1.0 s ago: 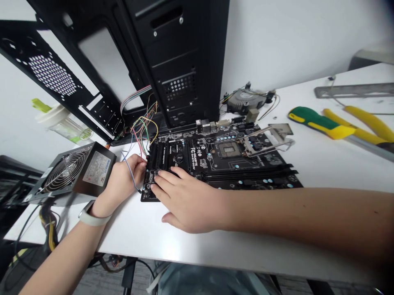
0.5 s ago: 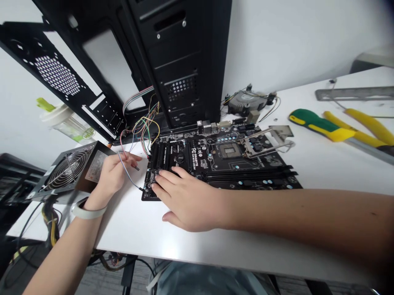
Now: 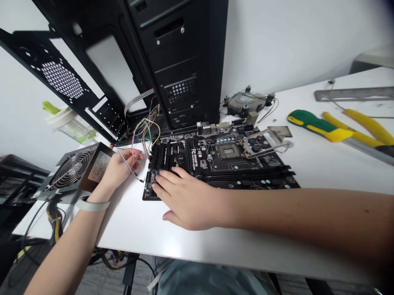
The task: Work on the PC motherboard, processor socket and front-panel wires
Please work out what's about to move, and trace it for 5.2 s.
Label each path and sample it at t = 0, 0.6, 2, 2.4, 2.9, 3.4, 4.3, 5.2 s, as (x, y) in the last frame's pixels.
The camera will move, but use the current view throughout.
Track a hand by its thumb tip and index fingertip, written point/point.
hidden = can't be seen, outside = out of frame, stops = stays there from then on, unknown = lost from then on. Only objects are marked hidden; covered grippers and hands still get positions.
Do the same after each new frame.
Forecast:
left hand: (142, 156)/(143, 156) (153, 157)/(148, 161) (148, 153)/(145, 156) (144, 155)/(142, 158) (151, 152)/(149, 156) (149, 151)/(146, 156) (147, 145)/(145, 149) (143, 152)/(143, 156)

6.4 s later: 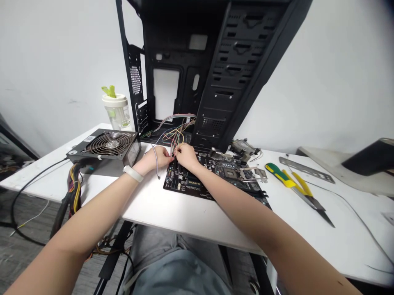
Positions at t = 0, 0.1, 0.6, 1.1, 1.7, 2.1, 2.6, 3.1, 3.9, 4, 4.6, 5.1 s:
left hand: (172, 158)/(166, 161) (172, 159)/(166, 161) (170, 159)/(168, 160) (171, 159)/(167, 157) (175, 153)/(169, 155) (173, 151)/(169, 156) (171, 150)/(169, 153) (172, 148)/(170, 151) (171, 149)/(169, 152) (171, 149)/(169, 152) stops
right hand: (169, 150)/(172, 148) (169, 151)/(171, 148) (169, 149)/(172, 148) (171, 146)/(173, 145) (171, 145)/(174, 144) (171, 144)/(173, 143) (169, 143)/(171, 143) (169, 145)/(171, 144) (169, 145)/(171, 144) (169, 145)/(171, 144) (170, 144)/(172, 142) (169, 143)/(171, 141)

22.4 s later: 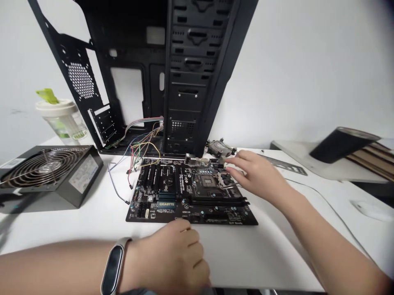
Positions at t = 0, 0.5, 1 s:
left hand: (213, 270)/(193, 266) (193, 267)/(188, 272) (194, 269)/(188, 273)
right hand: (226, 166)/(221, 162) (245, 158)/(251, 168) (235, 166)/(248, 178)

